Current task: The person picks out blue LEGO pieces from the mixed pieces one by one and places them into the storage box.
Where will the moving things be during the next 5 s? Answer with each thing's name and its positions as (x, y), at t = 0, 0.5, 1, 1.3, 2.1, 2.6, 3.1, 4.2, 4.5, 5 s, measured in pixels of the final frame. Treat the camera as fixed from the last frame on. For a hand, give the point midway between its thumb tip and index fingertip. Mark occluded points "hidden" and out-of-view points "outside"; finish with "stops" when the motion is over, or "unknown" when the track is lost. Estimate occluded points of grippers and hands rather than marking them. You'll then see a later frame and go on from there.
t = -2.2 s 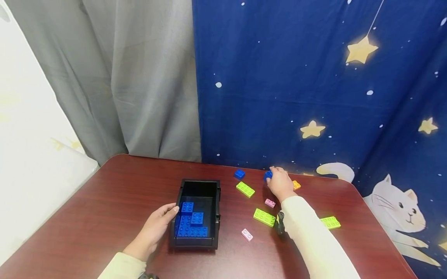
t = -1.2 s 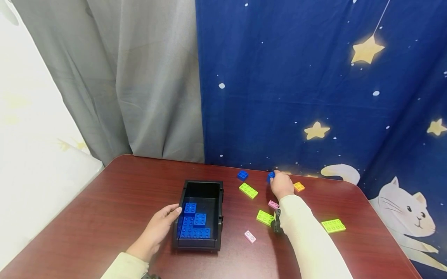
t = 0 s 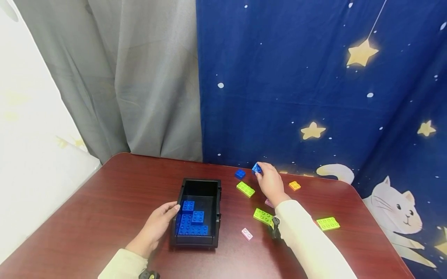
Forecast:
small blue square LEGO brick: (257, 169) (246, 169) (229, 172) (217, 176) (197, 187) (192, 191) (190, 193) (189, 194) stops
right hand: (253, 169) (242, 170) (224, 174) (212, 177) (192, 188) (186, 192) (184, 192) stops

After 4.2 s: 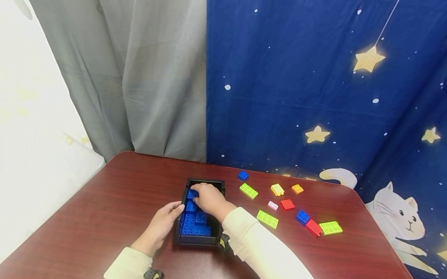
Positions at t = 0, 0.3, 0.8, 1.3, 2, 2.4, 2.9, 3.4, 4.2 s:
right hand: (187, 194) (187, 195) (187, 195) (187, 195) (186, 194) (188, 193) (199, 187) (211, 180) (232, 170)

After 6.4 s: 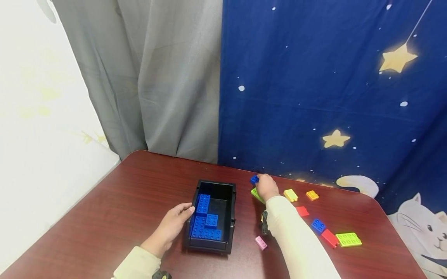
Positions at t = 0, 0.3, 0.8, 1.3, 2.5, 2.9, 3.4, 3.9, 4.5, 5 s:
small blue square LEGO brick: (255, 180) (254, 178) (249, 176) (234, 181) (214, 205) (212, 208) stops
right hand: (253, 180) (252, 178) (246, 177) (232, 182) (211, 205) (209, 209) (208, 210) stops

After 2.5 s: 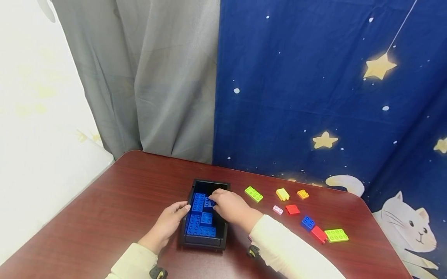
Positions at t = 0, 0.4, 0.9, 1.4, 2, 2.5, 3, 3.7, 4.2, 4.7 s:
right hand: (207, 204) (204, 207) (203, 208) (203, 210) (204, 212) (204, 211) (203, 210) (203, 204) (208, 205) (220, 206)

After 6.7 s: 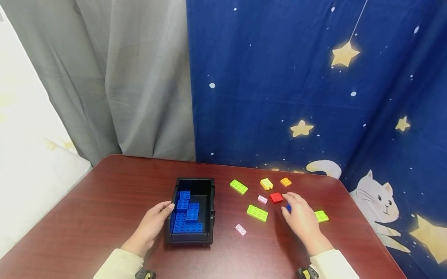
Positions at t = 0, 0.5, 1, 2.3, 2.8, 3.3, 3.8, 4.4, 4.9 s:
small blue LEGO brick: (290, 208) (291, 208) (290, 208) (290, 207) (290, 207) (290, 207) (286, 202) (269, 193) (248, 189)
right hand: (279, 203) (284, 207) (284, 209) (285, 209) (286, 209) (285, 208) (281, 202) (265, 193) (244, 190)

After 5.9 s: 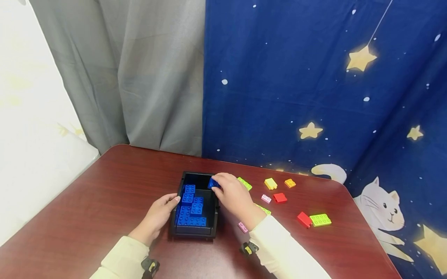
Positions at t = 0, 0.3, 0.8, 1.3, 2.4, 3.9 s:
small blue LEGO brick: (214, 184) (207, 183) (201, 184) (199, 187) hidden hidden
right hand: (208, 183) (200, 183) (196, 184) (194, 187) (192, 191) (192, 192)

